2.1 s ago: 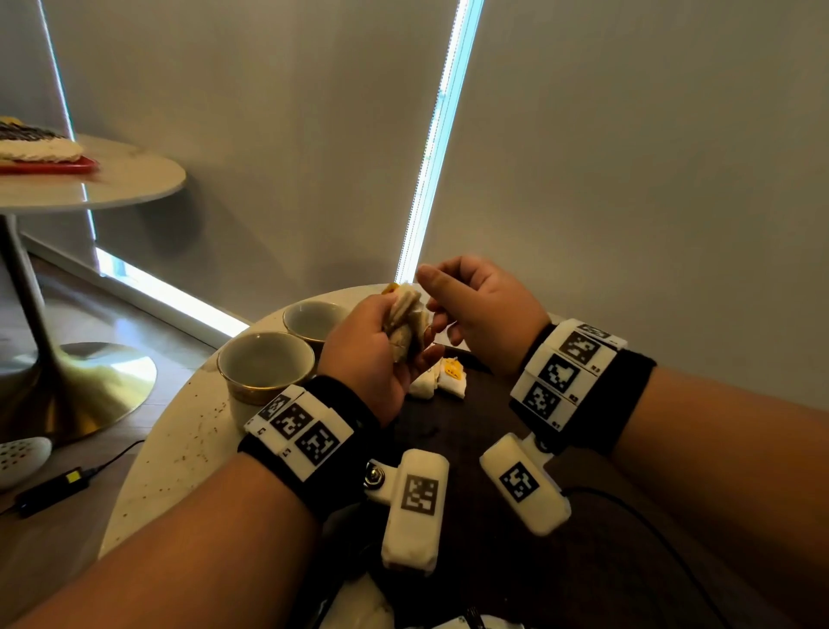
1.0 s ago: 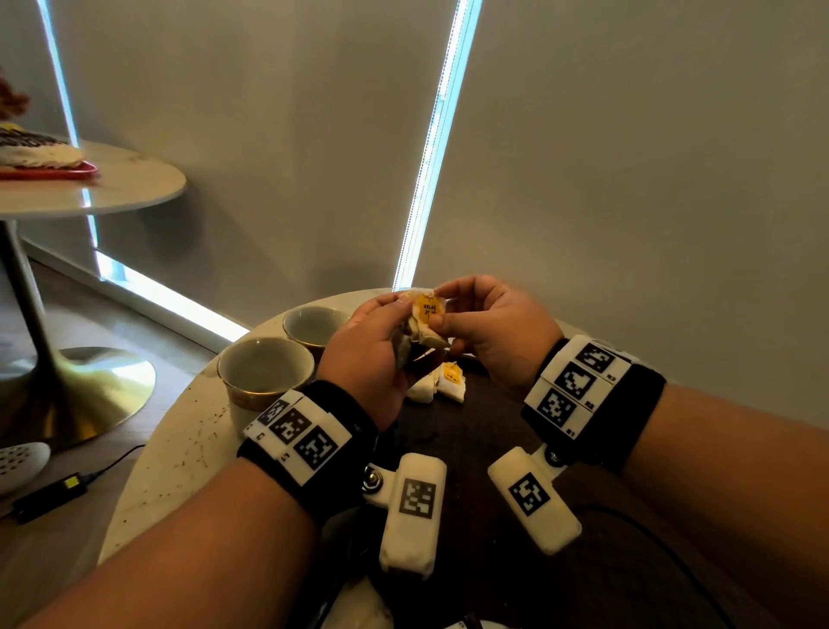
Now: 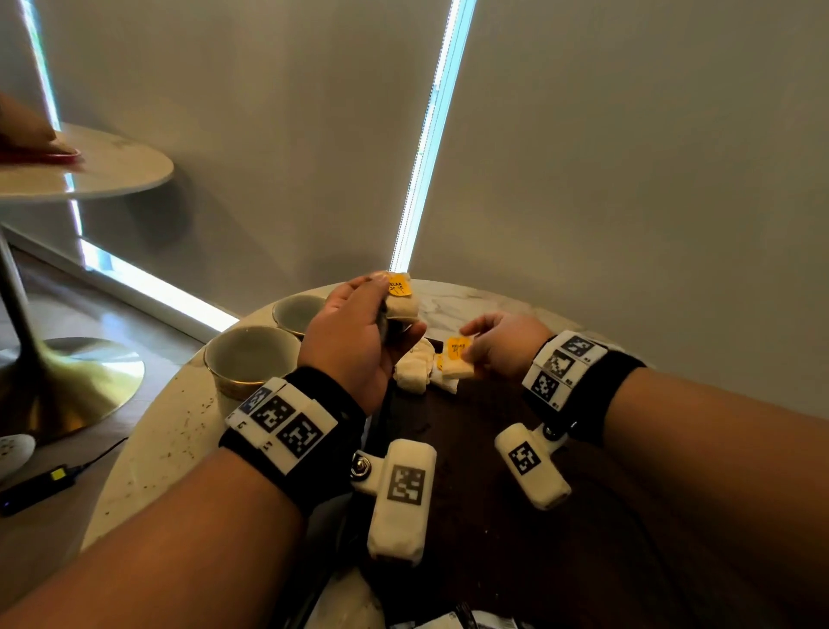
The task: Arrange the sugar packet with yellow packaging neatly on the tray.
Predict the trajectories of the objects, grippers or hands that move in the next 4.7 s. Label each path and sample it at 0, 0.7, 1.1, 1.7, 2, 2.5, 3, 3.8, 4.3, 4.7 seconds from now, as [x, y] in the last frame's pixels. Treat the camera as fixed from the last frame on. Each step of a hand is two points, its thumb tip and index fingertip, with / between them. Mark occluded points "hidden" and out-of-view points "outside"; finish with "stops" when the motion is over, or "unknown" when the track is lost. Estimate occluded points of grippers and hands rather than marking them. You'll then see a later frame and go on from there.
bunch of tea bags: [398, 311] [400, 311] [401, 312] [401, 314] [401, 314] [402, 313] [402, 312] [413, 324] [403, 328] [409, 324]
tea bag with yellow tag: [457, 358] [445, 378] [441, 368] stops
tea bag with yellow tag: [400, 294] [402, 295] [403, 297] [404, 297] [404, 298] [404, 298] [404, 298] [419, 308] [427, 304] [441, 307]
left hand: [385, 277]/[393, 275] [383, 278]/[392, 276] [385, 279]/[396, 279] [383, 280]/[395, 281] [384, 280]/[396, 281] [383, 280]/[395, 280] [385, 280]/[396, 281] [402, 291]/[413, 281] [397, 285]/[409, 286] [411, 286]/[406, 288]
right hand: [461, 361]/[456, 338] [455, 361]/[465, 350] [450, 409]/[440, 402] [452, 406]/[426, 393] [442, 412]/[430, 408] [464, 381]/[444, 368] [459, 378]/[442, 364] [419, 305]/[426, 299] [439, 302]/[446, 297] [448, 300]/[457, 289]

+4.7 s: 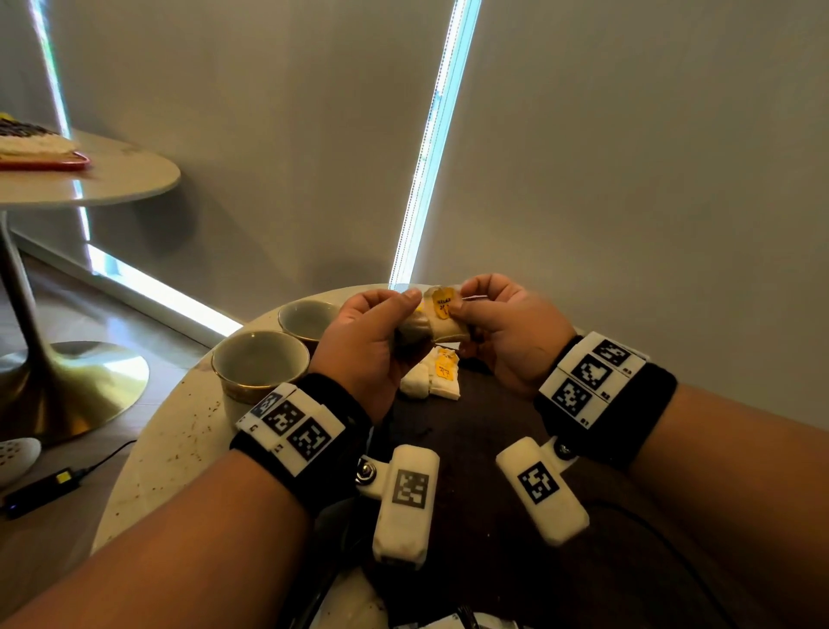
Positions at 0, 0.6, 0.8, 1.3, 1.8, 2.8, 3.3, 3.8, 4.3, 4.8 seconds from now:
bunch of tea bags: [412, 329] [409, 321] [406, 317] [408, 319] [410, 319] [412, 320] [424, 337] [417, 342] [411, 337] [393, 328]
tea bag with yellow tag: [443, 313] [492, 309] [485, 327] [447, 377] [448, 384] [445, 370] [447, 379] [447, 379] [447, 379] hidden
tea bag with yellow tag: hidden [407, 308] [403, 304] [404, 305] [405, 305] [409, 306] [430, 314] [441, 323] [453, 318] [452, 369]
left hand: [414, 292]/[409, 294] [400, 307]/[393, 289] [396, 301]/[391, 282] [398, 301]/[392, 283] [400, 303]/[394, 284] [400, 300]/[398, 288] [421, 309]/[428, 298] [427, 305]/[429, 307] [412, 301]/[418, 299] [387, 292]/[400, 295]
right hand: [450, 305]/[459, 295] [498, 308]/[493, 291] [491, 325]/[484, 306] [464, 388]/[457, 371] [471, 378]/[468, 368] [449, 401]/[430, 388] [441, 291]/[439, 301] [444, 313]/[454, 295] [462, 319]/[457, 307] [462, 373]/[451, 356]

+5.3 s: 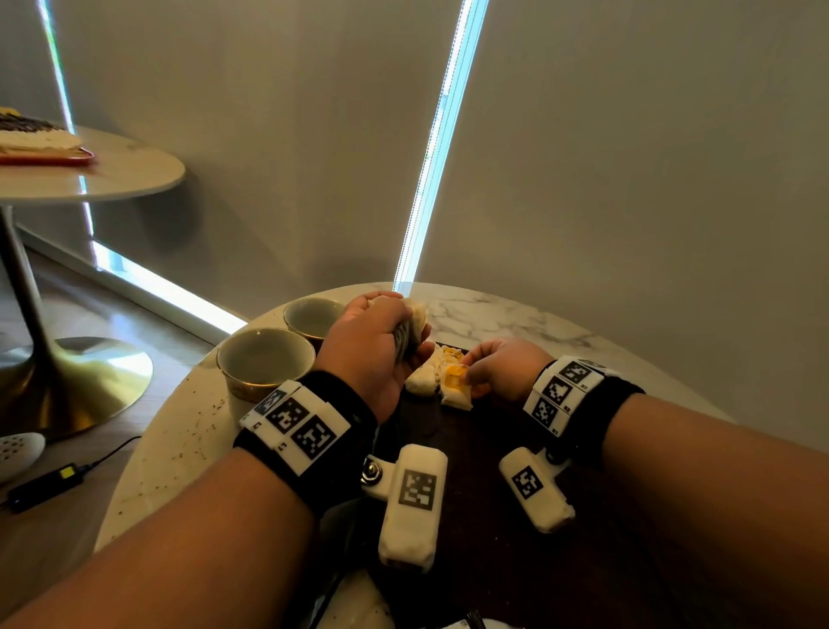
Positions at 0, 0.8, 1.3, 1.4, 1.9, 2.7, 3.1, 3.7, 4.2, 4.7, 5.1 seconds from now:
bunch of tea bags: [409, 327] [412, 327] [405, 330] [404, 330] [405, 326] [392, 315] [393, 315] [392, 319] [395, 321] [418, 317] [422, 305]
plain white tea bag: hidden hidden [425, 314] [428, 315] [450, 305] [418, 378] [419, 377] [420, 381] stops
left hand: [404, 308]/[406, 296] [408, 306]/[412, 299] [404, 308]/[424, 293] [405, 309]/[422, 296] [405, 307]/[412, 297] [395, 285]/[397, 280] [393, 283]/[398, 280] [394, 289]/[399, 284] [393, 295]/[410, 285] [399, 305]/[413, 289] [444, 305]/[455, 319]
right hand: [465, 379]/[459, 370] [467, 371]/[463, 368] [428, 318]/[429, 316] [434, 317]/[434, 312] [464, 295]/[466, 288] [426, 368]/[419, 367] [423, 352]/[420, 348] [405, 395]/[398, 394] [432, 347]/[419, 346] [412, 345]/[422, 314] [432, 324]/[421, 316]

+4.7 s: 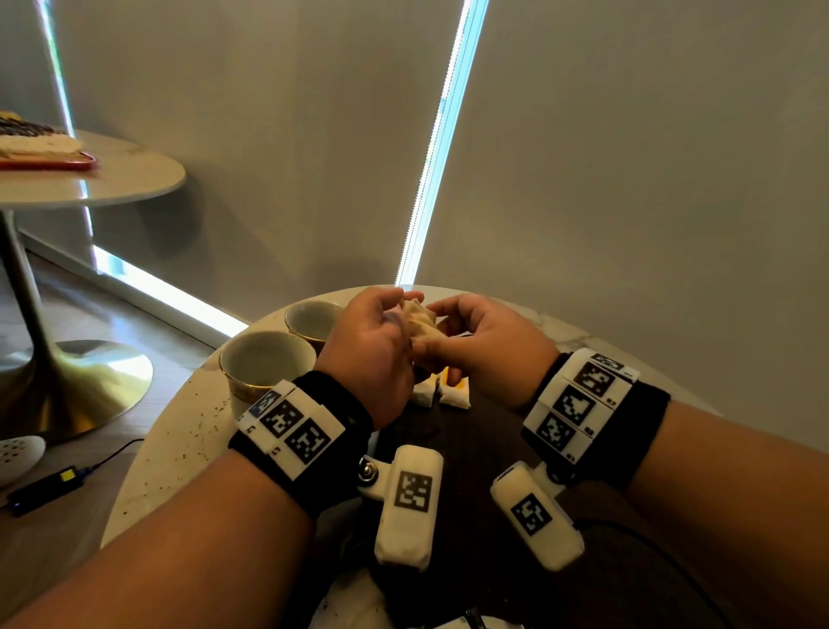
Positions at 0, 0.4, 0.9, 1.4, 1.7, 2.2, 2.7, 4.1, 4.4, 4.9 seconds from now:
bunch of tea bags: [417, 320] [421, 308] [403, 308] [402, 317] [397, 321] [385, 316] [386, 317] [417, 320] [413, 315] [413, 325]
plain white tea bag: hidden hidden [430, 331] [438, 325] [449, 317] [419, 386] stops
left hand: [399, 308]/[412, 293] [442, 308]/[454, 322] [424, 307]/[425, 302] [421, 311]/[427, 306] [414, 296]/[417, 302] [378, 298]/[400, 289] [379, 299]/[403, 290] [417, 312]/[428, 308] [422, 315]/[421, 306] [419, 302]/[437, 314]
right hand: [412, 347]/[421, 317] [431, 327]/[420, 319] [428, 334]/[438, 318] [441, 329]/[447, 324] [454, 320]/[453, 318] [433, 393]/[428, 376] [432, 368]/[437, 356] [434, 315]/[441, 302] [422, 326]/[431, 306] [434, 340]/[437, 313]

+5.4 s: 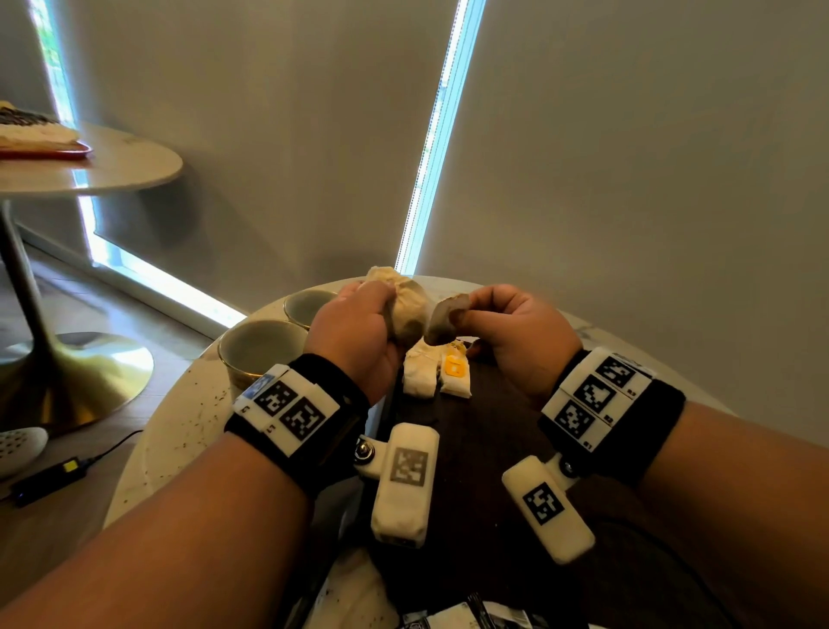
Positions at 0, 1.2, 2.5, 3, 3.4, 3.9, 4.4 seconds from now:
bunch of tea bags: [402, 303] [400, 302] [402, 307] [405, 326] [417, 338] [405, 326] [391, 313]
plain white tea bag: [446, 319] [418, 386] stops
plain white tea bag: hidden hidden [445, 445] [443, 447] [459, 370] [450, 345] [447, 362]
left hand: [391, 291]/[396, 285] [387, 285]/[399, 279] [398, 299]/[404, 290] [404, 310]/[416, 286] [424, 315]/[433, 303] [446, 318]/[444, 322] [409, 273]/[410, 275]
right hand: [446, 315]/[452, 312] [466, 343]/[475, 349] [463, 376]/[454, 371] [449, 441]/[440, 437] [469, 340]/[467, 340] [461, 323]/[460, 318] [459, 379]/[455, 372]

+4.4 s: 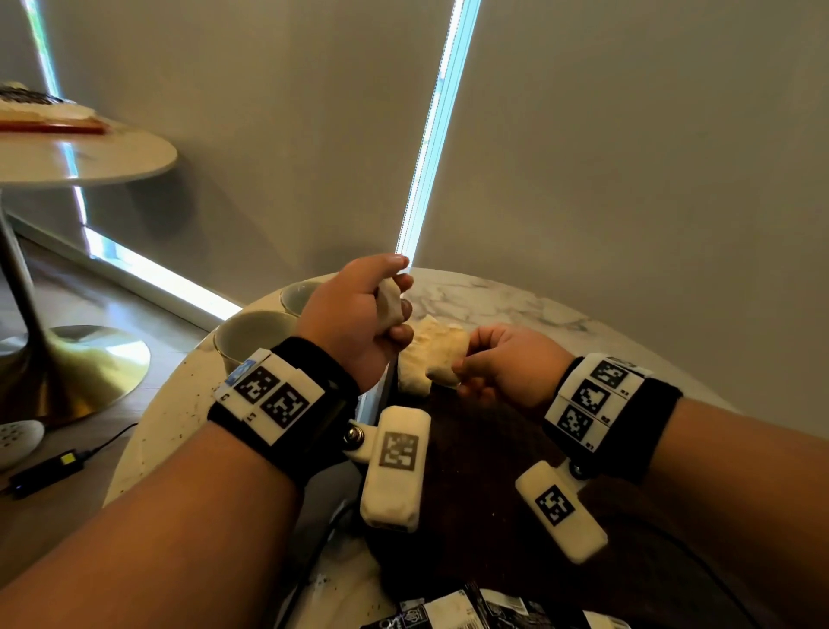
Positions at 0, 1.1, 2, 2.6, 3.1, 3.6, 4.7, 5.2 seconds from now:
bunch of tea bags: [389, 303] [391, 312] [393, 314] [401, 316] [407, 320] [402, 323] [387, 308] [389, 309]
plain white tea bag: [444, 353] hidden [414, 383] [414, 383] [414, 383] [414, 383] hidden hidden
plain white tea bag: hidden hidden hidden hidden [421, 306] [426, 301] [419, 372] [413, 384]
left hand: [406, 263]/[408, 265] [400, 287]/[409, 272] [403, 288]/[412, 273] [401, 299]/[417, 287] [418, 291]/[431, 290] [411, 277]/[430, 291] [395, 279]/[405, 273] [397, 278]/[408, 274]
right hand: [457, 370]/[452, 363] [400, 408]/[390, 399] [471, 336]/[465, 336] [451, 300]/[455, 301] [430, 300]/[434, 300] [444, 295]/[446, 295] [428, 391]/[427, 361] [419, 385]/[434, 378]

